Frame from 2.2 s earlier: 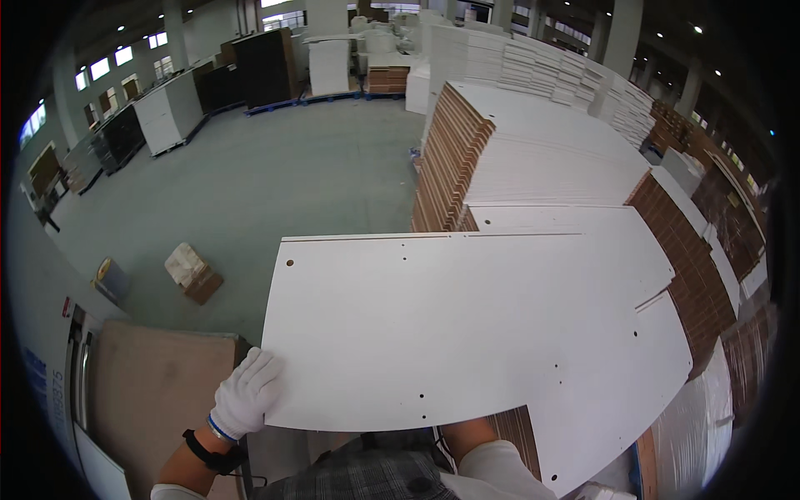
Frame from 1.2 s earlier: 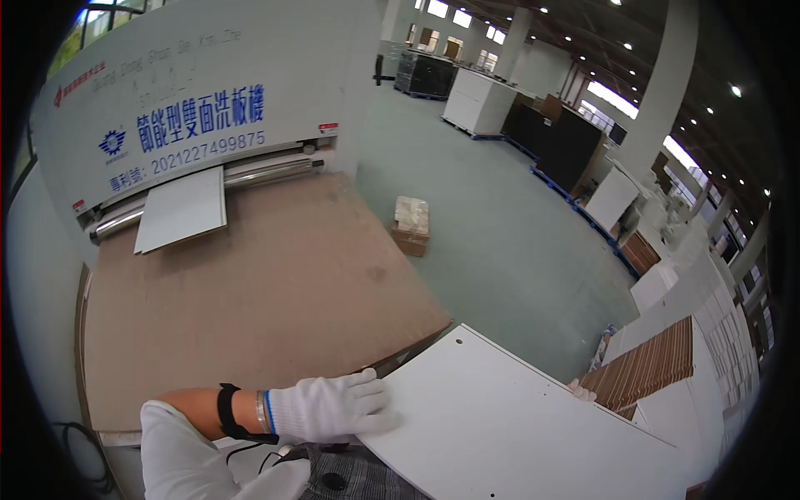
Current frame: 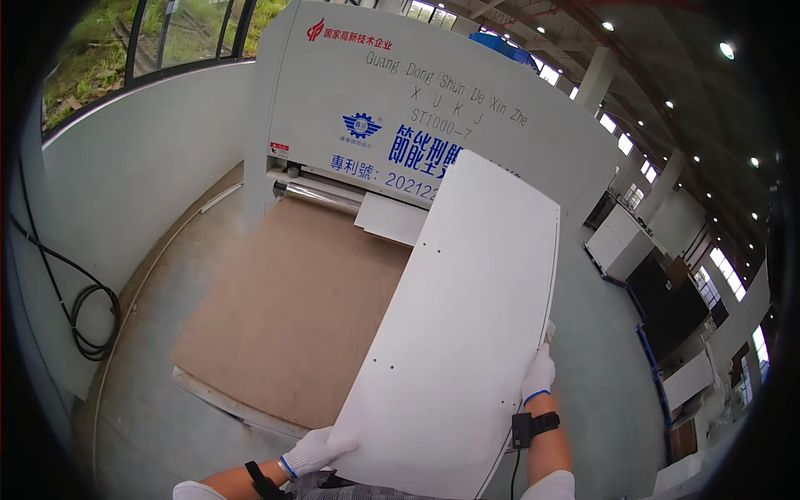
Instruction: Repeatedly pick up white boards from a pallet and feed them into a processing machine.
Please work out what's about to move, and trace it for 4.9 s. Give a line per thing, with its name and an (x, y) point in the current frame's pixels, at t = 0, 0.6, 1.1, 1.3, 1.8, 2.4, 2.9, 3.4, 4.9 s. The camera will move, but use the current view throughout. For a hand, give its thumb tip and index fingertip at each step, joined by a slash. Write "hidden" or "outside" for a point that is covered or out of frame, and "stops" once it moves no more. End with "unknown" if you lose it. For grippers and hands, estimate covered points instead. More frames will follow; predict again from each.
white board with drilled holes: (462, 325) (395, 333) (391, 341) (391, 341) (392, 328) (392, 315) (399, 299) (400, 291) (407, 249)
left hand: (356, 445)/(352, 438) (329, 448)/(322, 445) (325, 448)/(320, 443) (326, 445)/(321, 441) (330, 427)/(325, 424) (324, 398)/(326, 401) (312, 366)/(320, 366) (302, 354)/(325, 353) (555, 469)/(565, 454)
right hand: (547, 344)/(530, 353) (475, 337)/(465, 354) (465, 342)/(457, 357) (465, 341)/(457, 356) (462, 328)/(455, 343) (459, 324)/(450, 331) (462, 414)/(448, 419) (462, 401)/(447, 402) (519, 496)/(510, 489)

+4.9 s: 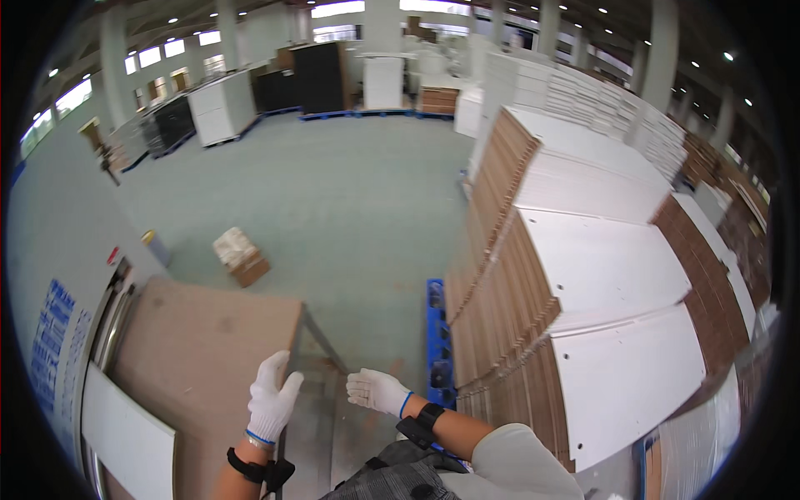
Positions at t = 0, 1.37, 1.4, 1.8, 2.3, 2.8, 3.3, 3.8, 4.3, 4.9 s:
white board with drilled holes: (606, 266) (553, 284) (545, 282) (473, 318) (365, 376) (88, 406) hidden hidden (122, 499) (123, 499)
left hand: (299, 380)/(285, 358) (375, 366)/(391, 341) (365, 369)/(381, 342) (299, 420)/(307, 391) (263, 473)/(259, 450) outside outside stops
right hand: (365, 372)/(351, 380) (496, 296)/(487, 289) (496, 291)/(487, 284) (477, 267)/(470, 265) (421, 260)/(414, 273) (203, 287)/(204, 288) (167, 380)/(185, 389) (168, 402)/(188, 411) (172, 411)/(193, 419) (178, 415)/(198, 422)

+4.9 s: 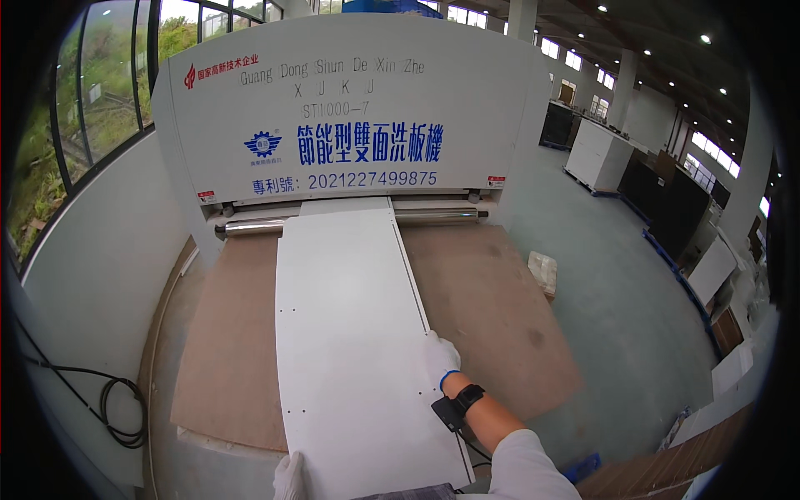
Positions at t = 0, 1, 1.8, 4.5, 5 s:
white board with drilled holes: (356, 350) (363, 330) (360, 309) hidden (332, 227)
left hand: (298, 456)/(305, 457) (293, 410)/(301, 418) (285, 378)/(295, 379) unknown
right hand: (434, 333)/(430, 350) (426, 303)/(428, 322) (452, 399)/(439, 407) outside outside/(621, 499)

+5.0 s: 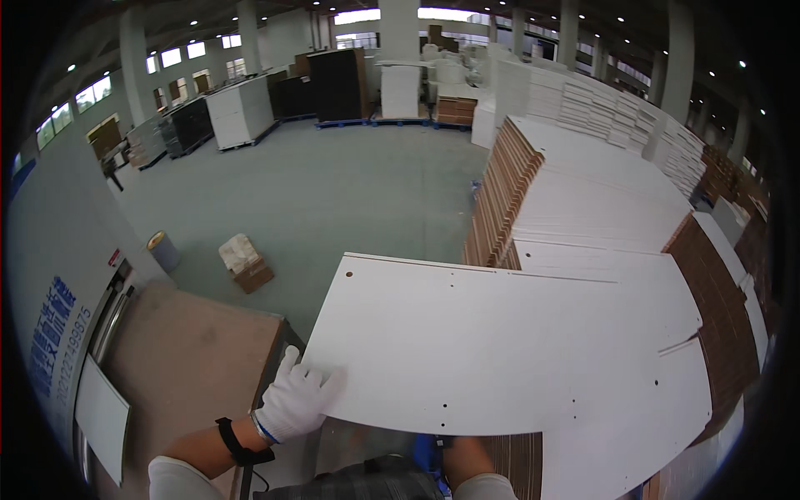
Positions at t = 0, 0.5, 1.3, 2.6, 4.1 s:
white board with drilled holes: (500, 350) (463, 367) (345, 392) (154, 462) (154, 460)
left hand: (323, 398)/(336, 373) (282, 454)/(274, 428) outside/(230, 478) outside outside
right hand: (459, 344)/(445, 338) (455, 295)/(441, 288) (385, 305)/(362, 310) (169, 410)/(190, 419) (164, 408)/(184, 415)

